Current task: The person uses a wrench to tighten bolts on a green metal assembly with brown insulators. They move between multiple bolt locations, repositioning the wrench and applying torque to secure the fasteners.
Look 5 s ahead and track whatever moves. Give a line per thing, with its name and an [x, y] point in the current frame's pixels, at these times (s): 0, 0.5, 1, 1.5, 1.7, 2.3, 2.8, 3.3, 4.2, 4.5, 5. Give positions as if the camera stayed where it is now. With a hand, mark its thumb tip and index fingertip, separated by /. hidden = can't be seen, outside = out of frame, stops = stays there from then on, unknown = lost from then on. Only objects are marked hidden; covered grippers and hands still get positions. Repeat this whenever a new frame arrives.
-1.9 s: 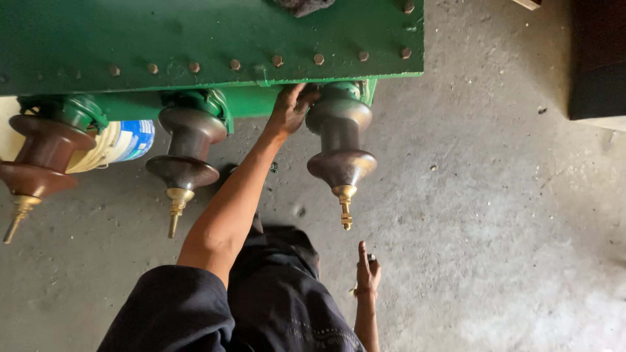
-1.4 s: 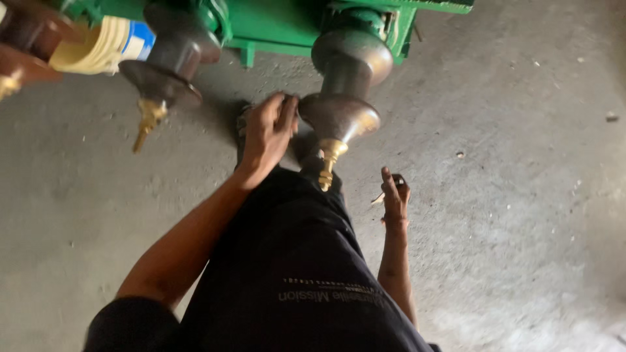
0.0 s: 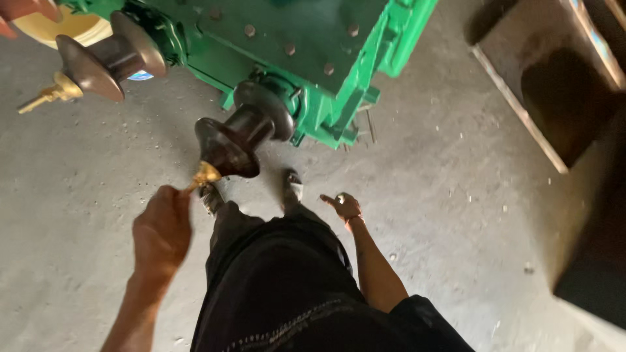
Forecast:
steel open-ended wrench: [340, 199] [335, 187] [355, 186] [347, 173] stops
small brass nut: [188, 191] [168, 199] [188, 188] [198, 181] [198, 181] [201, 175] [197, 178] [194, 181] [201, 173] [205, 167] [204, 171]
left hand: [183, 190]/[182, 204] [160, 197]/[168, 209] [175, 170]/[192, 186] [194, 163]/[201, 182] [199, 165]/[202, 176] [200, 158]/[204, 172] [203, 159]/[202, 167] [204, 171]/[194, 180] [214, 162]/[202, 172] [201, 146]/[213, 173] [211, 157]/[204, 169]
right hand: [317, 196]/[333, 202] [312, 190]/[330, 193] [333, 194]/[348, 189] [325, 182]/[339, 177] stops

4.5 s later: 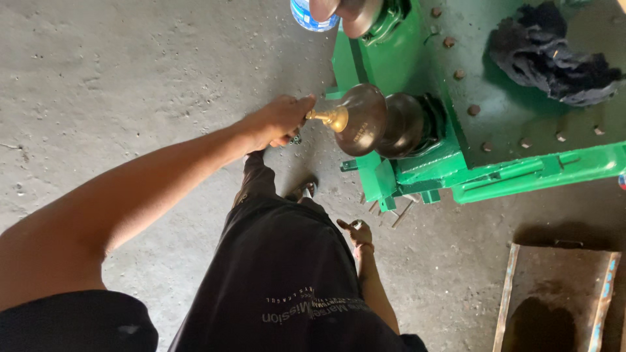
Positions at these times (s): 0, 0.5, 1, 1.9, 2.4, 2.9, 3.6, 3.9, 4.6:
steel open-ended wrench: [356, 225] [360, 225] [359, 219] [357, 200] [356, 188] [353, 215] [357, 226] stops
small brass nut: [308, 114] [310, 116] [316, 116] [319, 114] [321, 112] [311, 117] [312, 114] [307, 116] [301, 120]
left hand: [314, 100]/[296, 124] [317, 113]/[298, 114] [316, 115]/[302, 117] [341, 104]/[320, 103] [317, 109]/[314, 103] [319, 119]/[317, 110] [323, 107]/[317, 103] [303, 97]/[311, 114] [312, 122]/[299, 114]
right hand: [334, 219]/[348, 223] [337, 217]/[351, 224] [337, 212]/[350, 220] [342, 197]/[354, 208] [342, 178]/[350, 188] [338, 197]/[347, 213] [342, 207]/[346, 224] stops

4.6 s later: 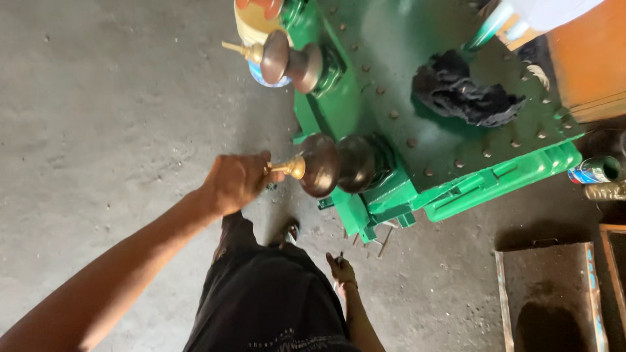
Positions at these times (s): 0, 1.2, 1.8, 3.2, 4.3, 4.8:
steel open-ended wrench: [339, 263] [342, 261] [344, 268] [277, 194] [279, 213] [278, 210]
left hand: [278, 170]/[265, 164] [279, 151]/[268, 182] [274, 148]/[260, 179] [261, 162]/[268, 172] [301, 190]/[293, 172] [302, 190]/[295, 170]
right hand: [321, 247]/[329, 262] [323, 245]/[332, 260] [326, 251]/[335, 267] [278, 166]/[277, 181] [278, 188]/[275, 182] [283, 184]/[279, 178]

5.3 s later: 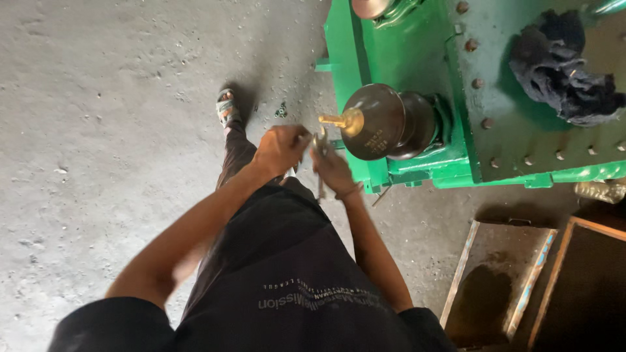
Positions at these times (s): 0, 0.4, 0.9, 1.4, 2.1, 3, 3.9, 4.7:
steel open-ended wrench: [321, 161] [320, 136] [316, 143] [333, 162] [375, 77] [370, 167] [450, 125] [368, 205]
brass hex nut: [345, 121] [345, 121] [345, 121] [346, 122] [349, 125] [347, 123] [348, 121] [325, 111]
left hand: [314, 140]/[308, 136] [330, 144]/[326, 116] [329, 140]/[330, 115] [349, 145]/[344, 118] [326, 137]/[330, 128] [300, 126]/[300, 125] [343, 124]/[339, 113] [299, 136]/[305, 116]
right hand: [314, 154]/[318, 156] [311, 147]/[304, 137] [299, 128]/[291, 112] [327, 172]/[325, 172] [373, 5]/[385, 1] [344, 183]/[356, 188] [494, 96]/[450, 126] [368, 191]/[355, 201]

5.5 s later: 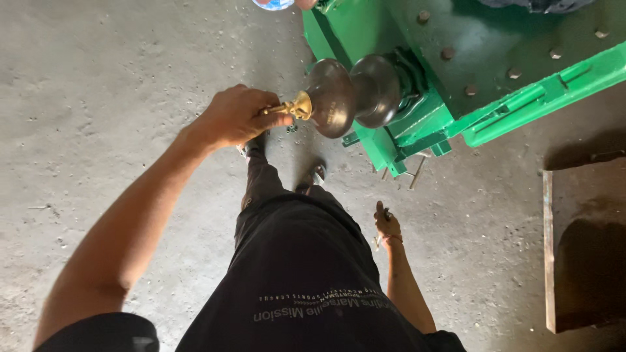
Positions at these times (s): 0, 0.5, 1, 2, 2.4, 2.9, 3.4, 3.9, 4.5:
steel open-ended wrench: [385, 217] [379, 206] [377, 218] [370, 185] [372, 191] [370, 187] [349, 150] [322, 77] [285, 101]
left hand: [289, 123]/[273, 121] [284, 110]/[267, 112] [196, 54]/[219, 69] [295, 100]/[282, 100] [310, 112]/[306, 88] [331, 166]/[322, 146] [343, 171]/[320, 168] [288, 62]/[307, 86] [249, 76]/[274, 109]
right hand: [375, 199]/[373, 218] [368, 184]/[368, 202] [368, 198]/[366, 220] [358, 173]/[358, 177] [363, 174]/[359, 191] [376, 167]/[367, 184] [342, 123]/[363, 127] [289, 42]/[321, 42] [243, 73]/[289, 75]

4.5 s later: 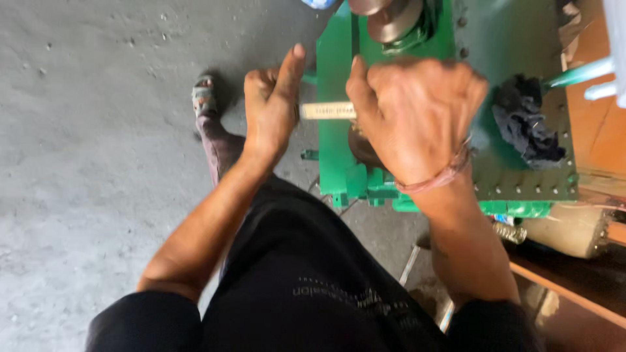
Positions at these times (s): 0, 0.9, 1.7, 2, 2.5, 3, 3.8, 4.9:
steel open-ended wrench: [342, 110] [447, 162] [372, 188] [364, 191] [362, 188] [374, 191] [369, 190] [364, 188]
brass hex nut: [361, 123] [358, 121] [344, 120] [333, 116] [326, 114] stops
left hand: [309, 63]/[307, 103] [356, 117]/[340, 116] [338, 121]/[336, 109] [330, 120]/[319, 106] [304, 133]/[310, 104] [300, 129]/[308, 102] [296, 133]/[305, 100] [326, 109]/[306, 103]
right hand: [352, 73]/[381, 100] [470, 160]/[460, 189] [361, 196]/[353, 214] [353, 194]/[347, 215] [346, 193]/[343, 210] [356, 197]/[349, 216] [355, 190]/[351, 210] [349, 190]/[348, 212]

